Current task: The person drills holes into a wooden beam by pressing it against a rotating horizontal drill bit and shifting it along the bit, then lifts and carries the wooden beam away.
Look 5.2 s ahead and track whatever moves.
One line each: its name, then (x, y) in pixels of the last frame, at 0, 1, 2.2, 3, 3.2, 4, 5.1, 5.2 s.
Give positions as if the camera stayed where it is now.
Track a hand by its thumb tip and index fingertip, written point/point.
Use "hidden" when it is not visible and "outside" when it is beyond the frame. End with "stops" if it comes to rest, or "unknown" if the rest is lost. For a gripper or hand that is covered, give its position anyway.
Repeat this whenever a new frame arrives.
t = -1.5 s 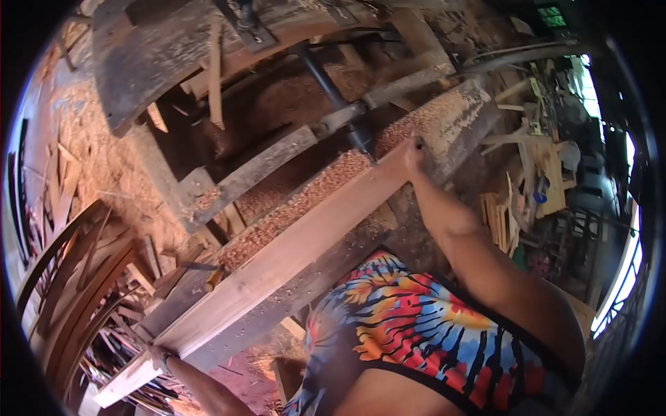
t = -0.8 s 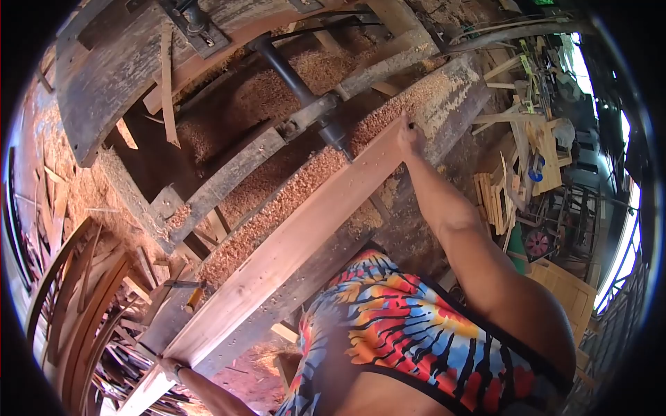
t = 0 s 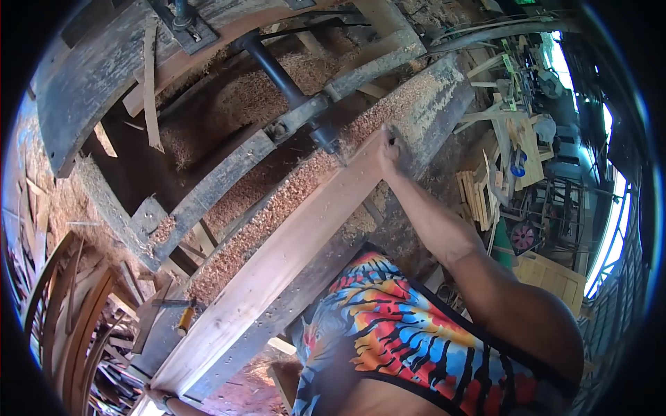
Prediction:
long pale wooden beam with slots: (258, 285) (269, 274) (264, 282) (264, 278) (267, 276) (255, 290) (379, 254) (382, 255)
left hand: (143, 383)/(152, 383) (145, 382)/(149, 378) (146, 378)/(160, 383) (149, 379)/(161, 383) (150, 377)/(164, 384) (139, 379)/(155, 388) (199, 365)/(200, 354) (207, 361)/(207, 348)
right hand: (383, 124)/(389, 140) (390, 119)/(395, 136) (390, 116)/(389, 129) (393, 114)/(391, 128) (394, 109)/(392, 123) (387, 129)/(386, 140) (483, 153)/(474, 153) (486, 152)/(478, 152)

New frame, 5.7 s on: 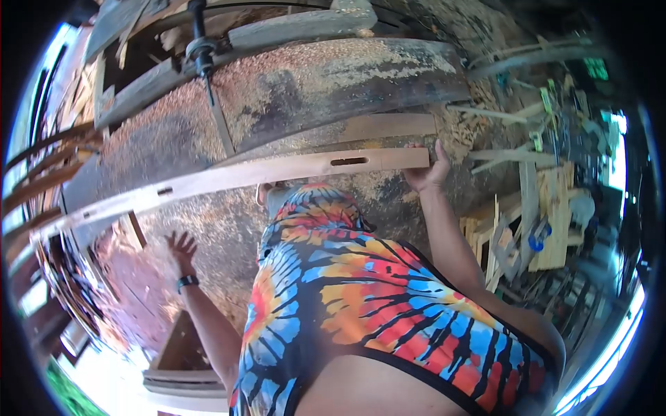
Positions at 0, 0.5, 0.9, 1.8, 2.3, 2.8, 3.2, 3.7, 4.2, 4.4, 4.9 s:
long pale wooden beam with slots: (206, 182) (216, 196) (248, 199) (248, 189) (246, 184) (244, 183) (242, 184) (236, 184) (241, 184) (230, 189) (247, 244)
left hand: (163, 237)/(173, 231) (300, 307)/(306, 306) (353, 295)/(355, 293) (411, 279)/(410, 276) (418, 276)/(418, 274) (406, 278)/(408, 275) (412, 273)/(411, 275) (409, 278)/(409, 276) (406, 284)/(404, 282) (391, 268)/(387, 268) (385, 234)/(368, 230)
right hand: (440, 140)/(420, 144) (421, 158)/(391, 164) (419, 183)/(386, 178) (396, 173)/(371, 173) (392, 169)/(369, 170) (392, 170)/(369, 171) (389, 170)/(365, 167) (368, 157)/(352, 156) (365, 164)/(345, 159) (361, 179)/(342, 174) (392, 236)/(371, 233)

